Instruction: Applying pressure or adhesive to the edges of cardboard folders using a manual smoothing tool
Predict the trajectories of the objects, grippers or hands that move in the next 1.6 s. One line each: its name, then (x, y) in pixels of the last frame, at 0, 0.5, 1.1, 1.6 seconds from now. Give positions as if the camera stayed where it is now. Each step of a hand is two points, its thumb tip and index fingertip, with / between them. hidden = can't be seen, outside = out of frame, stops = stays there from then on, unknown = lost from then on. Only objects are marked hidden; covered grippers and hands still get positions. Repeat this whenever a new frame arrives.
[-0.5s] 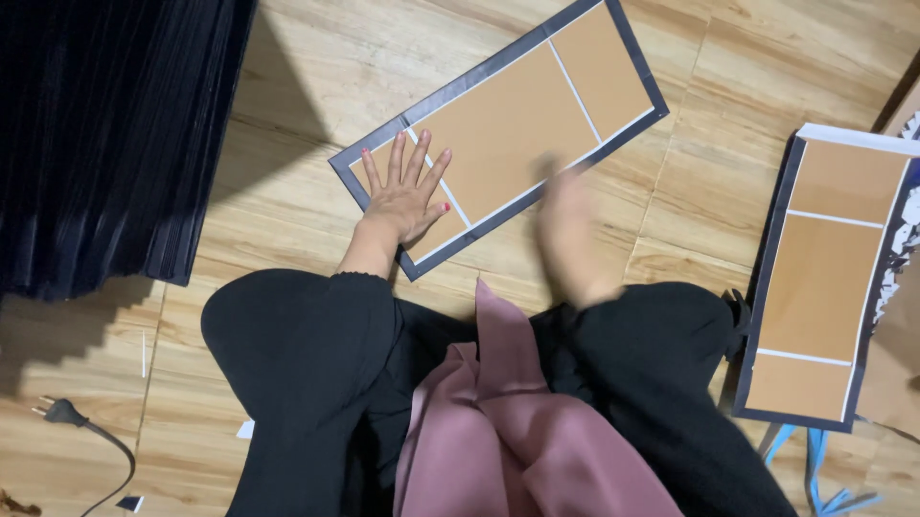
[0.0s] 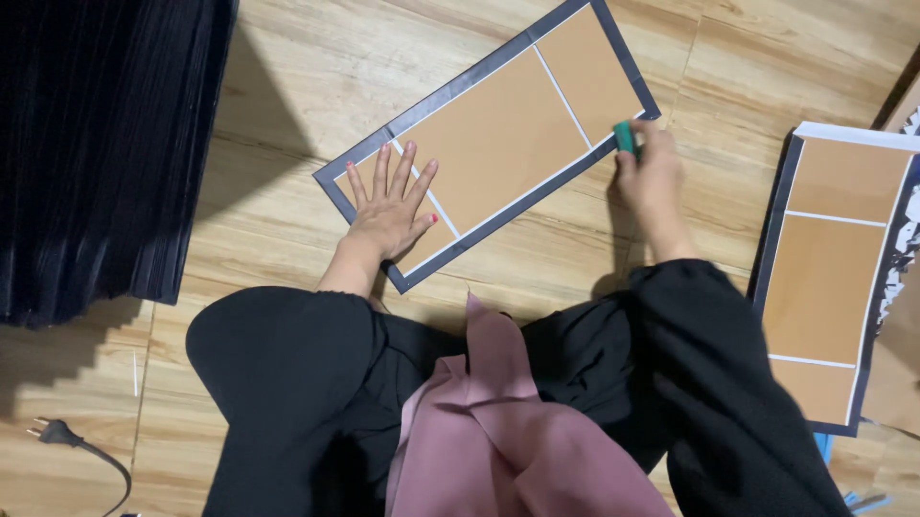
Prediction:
black-edged cardboard folder: (489, 141) (438, 163) (408, 166) (410, 165)
green smoothing block: (625, 141) (671, 196) stops
left hand: (435, 214)/(435, 164) (342, 206)/(366, 173) (493, 233)/(490, 211) (493, 232)/(491, 216)
right hand: (619, 156)/(631, 125) (569, 209)/(570, 192) (500, 230)/(510, 215) (504, 226)/(511, 214)

